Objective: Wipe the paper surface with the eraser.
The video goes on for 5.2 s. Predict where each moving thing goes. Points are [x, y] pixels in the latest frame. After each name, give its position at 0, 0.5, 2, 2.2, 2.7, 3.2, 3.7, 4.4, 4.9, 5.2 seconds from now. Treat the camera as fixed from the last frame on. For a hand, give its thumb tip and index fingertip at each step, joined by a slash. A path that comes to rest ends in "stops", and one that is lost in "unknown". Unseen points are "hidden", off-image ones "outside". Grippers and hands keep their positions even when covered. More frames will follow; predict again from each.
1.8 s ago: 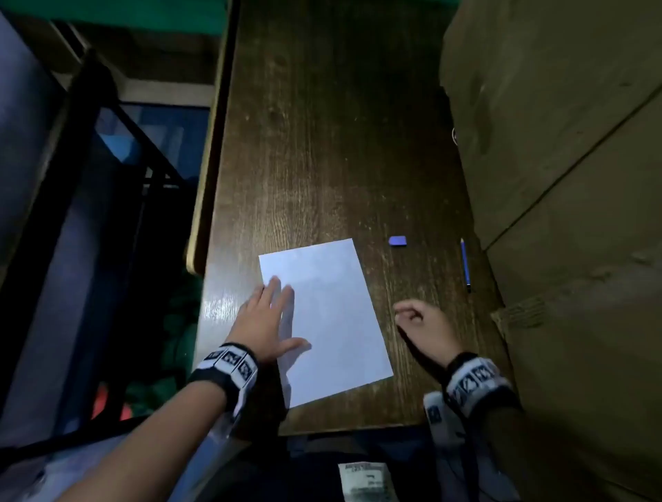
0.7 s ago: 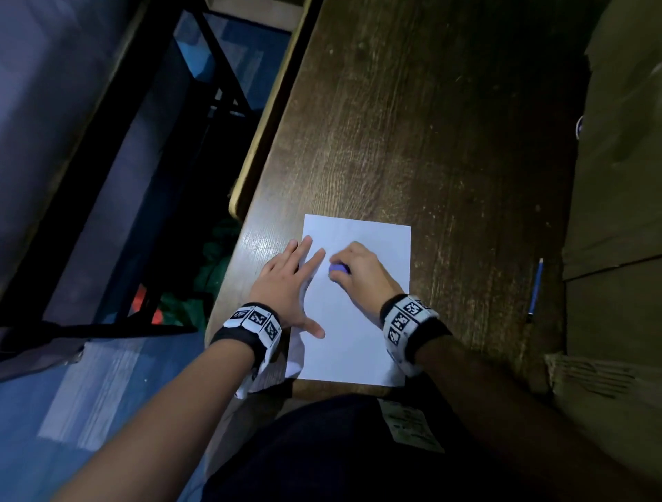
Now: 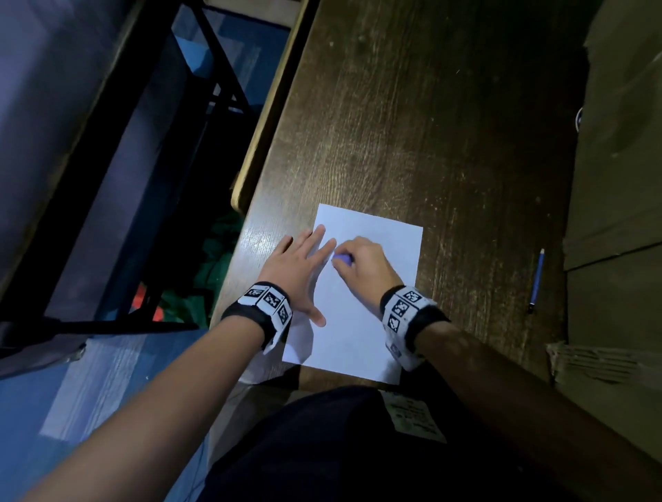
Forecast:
small purple eraser: [342, 259] [328, 292] [336, 269] [324, 292] [339, 265] [347, 258] [328, 286] [329, 284] [365, 249] [372, 252]
right hand: [339, 259]/[336, 262] [324, 291]/[323, 293] [333, 269]/[332, 273] [322, 295]/[320, 300] [336, 268]/[334, 269] [343, 260]/[342, 263] [328, 288]/[329, 295] [328, 287]/[329, 293] [363, 250]/[361, 248] [368, 251]/[365, 250]

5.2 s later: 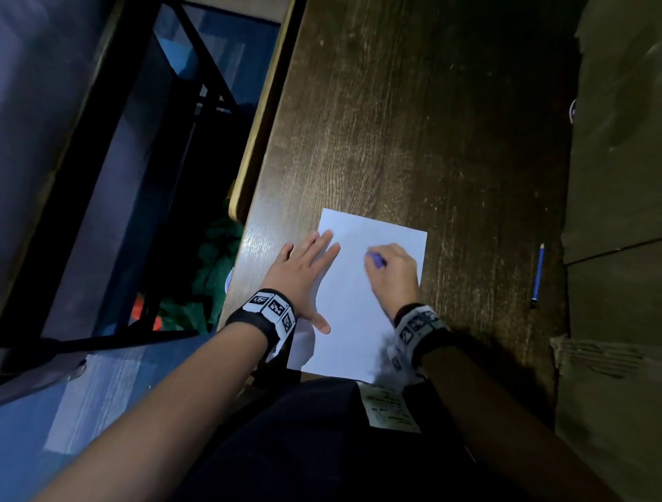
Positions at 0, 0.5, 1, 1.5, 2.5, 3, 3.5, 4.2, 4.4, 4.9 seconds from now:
white sheet of paper: [360, 295] [360, 295] [374, 262] [368, 267] stops
small purple eraser: [375, 259] [349, 277] [388, 280] [349, 251] [349, 278] [367, 249] [331, 279] [330, 269] [355, 236] [332, 264]
left hand: [331, 329]/[334, 241] [331, 329]/[332, 239] [335, 322]/[315, 282] [336, 307]/[325, 230] [335, 308]/[330, 230] [336, 310]/[328, 230] [336, 307]/[324, 228] stops
right hand: [371, 257]/[367, 255] [345, 275]/[344, 279] [379, 280]/[381, 278] [346, 253]/[344, 249] [344, 281]/[343, 280] [363, 250]/[362, 246] [331, 281]/[328, 281] [328, 271]/[329, 273] [353, 238]/[350, 235] [331, 266]/[329, 269]

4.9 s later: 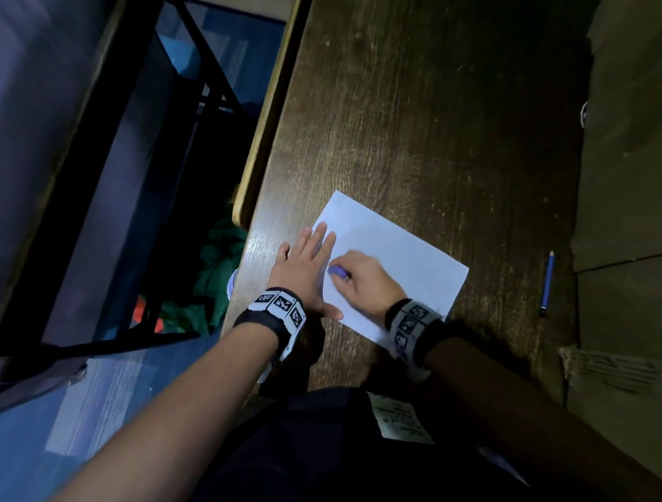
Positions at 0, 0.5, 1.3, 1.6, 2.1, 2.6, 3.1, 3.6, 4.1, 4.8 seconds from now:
small purple eraser: [337, 271] [376, 238] [331, 278] [347, 257] [350, 261] [367, 233] [328, 292] [365, 245] [349, 269] [393, 263]
left hand: [343, 317]/[329, 232] [342, 316]/[329, 232] [341, 315]/[328, 232] [343, 316]/[329, 232] [343, 316]/[329, 232] [342, 316]/[328, 232] [338, 307]/[329, 232] [342, 316]/[328, 232] [341, 314]/[329, 232] [330, 360]/[316, 346]
right hand: [336, 274]/[334, 276] [374, 237]/[374, 233] [332, 280]/[327, 278] [345, 260]/[342, 257] [346, 263]/[343, 263] [364, 233]/[361, 230] [327, 293]/[324, 296] [361, 247]/[358, 243] [347, 270]/[344, 271] [391, 267]/[385, 250]

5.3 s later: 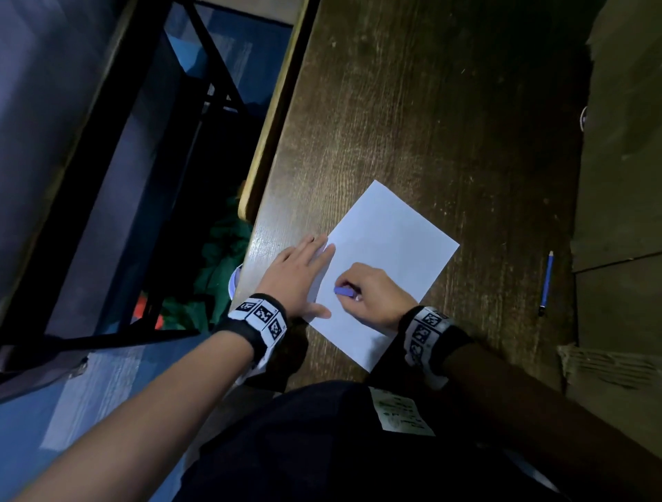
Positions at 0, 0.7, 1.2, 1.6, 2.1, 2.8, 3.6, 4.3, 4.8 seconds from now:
small purple eraser: [345, 292] [348, 273] [346, 286] [360, 259] [365, 252] [365, 249] [335, 300] [340, 293] [381, 242]
left hand: [330, 313]/[331, 242] [330, 314]/[343, 233] stops
right hand: [341, 294]/[341, 295] [342, 279]/[344, 283] [343, 287]/[344, 291] [357, 261]/[357, 264] [362, 253]/[362, 254] [363, 249]/[364, 250] [333, 300]/[331, 301] [339, 294]/[339, 297] [377, 243]/[375, 246]

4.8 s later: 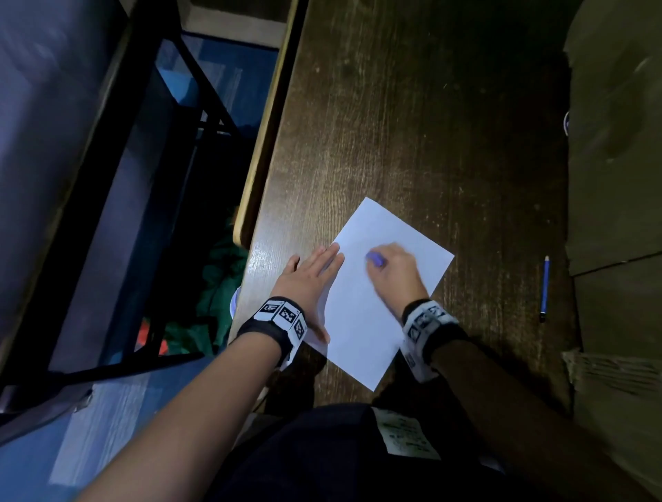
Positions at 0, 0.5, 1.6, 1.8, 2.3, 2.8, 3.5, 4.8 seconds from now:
small purple eraser: [375, 259] [345, 281] [348, 286] [366, 268] [355, 284] [341, 302] [332, 323] [353, 245]
left hand: [329, 339]/[338, 252] [329, 337]/[337, 252] [330, 334]/[338, 250] [330, 337]/[337, 251] [329, 339]/[337, 251] [329, 335]/[337, 251] [329, 330]/[337, 249] [331, 321]/[319, 240]
right hand: [372, 260]/[371, 263] [342, 284]/[342, 284] [345, 289]/[344, 291] [363, 269]/[363, 272] [353, 286]/[351, 285] [339, 303]/[338, 305] [329, 325]/[330, 331] [350, 245]/[347, 248]

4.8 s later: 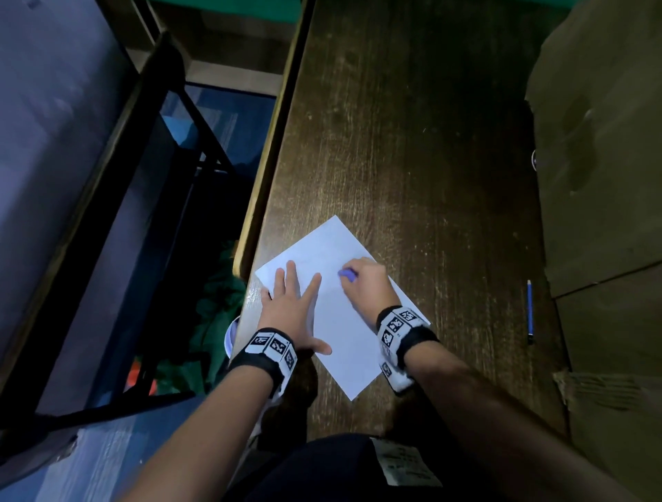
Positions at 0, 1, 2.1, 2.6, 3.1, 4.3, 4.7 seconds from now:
white sheet of paper: [342, 301] [342, 301] [342, 301] [342, 301] [342, 290] [332, 287] [332, 287]
small purple eraser: [348, 274] [350, 287] [358, 278] [333, 316] [371, 315] [360, 262] [360, 264]
left hand: [329, 350]/[315, 271] [328, 349]/[315, 270] [335, 355]/[324, 273] [337, 352]/[325, 272] [341, 350]/[313, 287] [342, 323]/[327, 273] [345, 327]/[326, 262]
right hand: [345, 274]/[342, 277] [347, 289]/[346, 289] [356, 279]/[354, 278] [332, 318]/[332, 320] [368, 316]/[366, 314] [357, 262]/[357, 263] [361, 263]/[362, 266]

